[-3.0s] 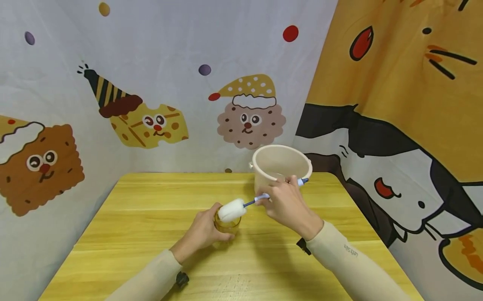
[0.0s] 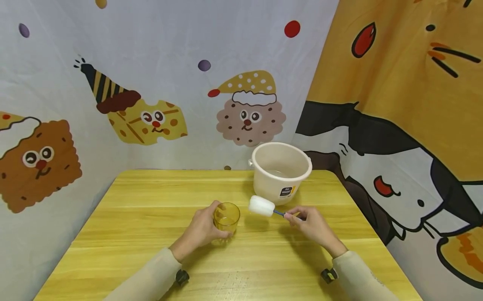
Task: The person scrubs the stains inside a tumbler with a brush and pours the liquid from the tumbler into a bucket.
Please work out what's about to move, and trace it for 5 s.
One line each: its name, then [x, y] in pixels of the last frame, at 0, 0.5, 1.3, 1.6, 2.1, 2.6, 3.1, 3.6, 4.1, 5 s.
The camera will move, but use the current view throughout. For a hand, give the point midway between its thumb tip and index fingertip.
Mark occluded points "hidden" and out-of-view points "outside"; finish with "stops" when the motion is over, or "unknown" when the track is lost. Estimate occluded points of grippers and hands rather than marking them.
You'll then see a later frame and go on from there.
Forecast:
sponge brush with blue handle: [285, 215] [290, 220] [291, 223] [292, 223] [292, 222] [292, 224] [292, 224] stops
right hand: [287, 219] [291, 225] [292, 226] [292, 226] [292, 227] [292, 226] [291, 225] [293, 217] [304, 197] [303, 163]

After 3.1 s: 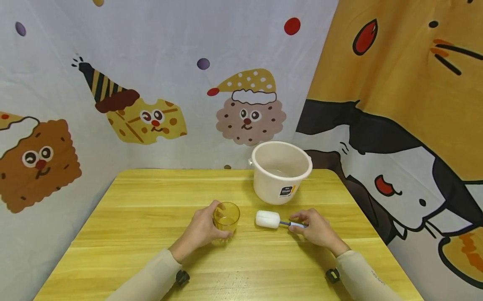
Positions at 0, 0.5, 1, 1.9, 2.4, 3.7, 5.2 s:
yellow transparent tumbler: [226, 221] [226, 221] [226, 221] [226, 221] [226, 221] [227, 220] [231, 194]
left hand: [229, 223] [230, 224] [229, 224] [230, 224] [229, 224] [230, 223] [236, 197]
right hand: [291, 225] [294, 216] [304, 196] [303, 162] [299, 150] [293, 151] [293, 151]

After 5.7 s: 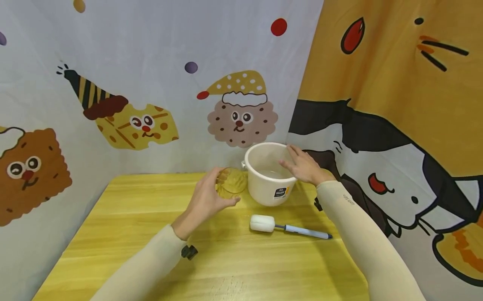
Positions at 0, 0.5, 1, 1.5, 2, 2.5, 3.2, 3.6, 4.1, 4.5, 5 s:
yellow transparent tumbler: [229, 184] [235, 169] [240, 160] [247, 152] [252, 144] [255, 141] [260, 143] [262, 145] [264, 149] [266, 151] [263, 153]
left hand: [235, 184] [238, 171] [243, 163] [249, 153] [253, 144] [257, 141] [261, 141] [262, 137] [263, 142] stops

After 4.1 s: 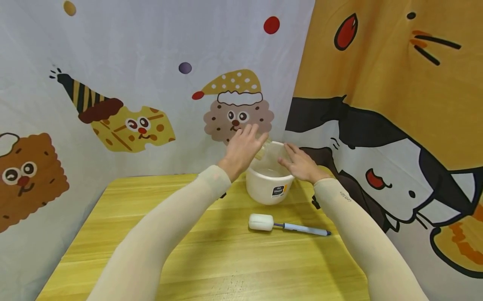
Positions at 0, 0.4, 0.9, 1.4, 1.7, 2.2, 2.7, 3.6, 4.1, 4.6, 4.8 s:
yellow transparent tumbler: [260, 148] [262, 150] [259, 152] [255, 153] [249, 152] [238, 154] [227, 167] [216, 196] [213, 207] [213, 213] [213, 213]
left hand: [260, 141] [262, 143] [259, 143] [256, 151] [250, 150] [239, 156] [230, 169] [218, 197] [216, 207] [216, 212] [215, 213]

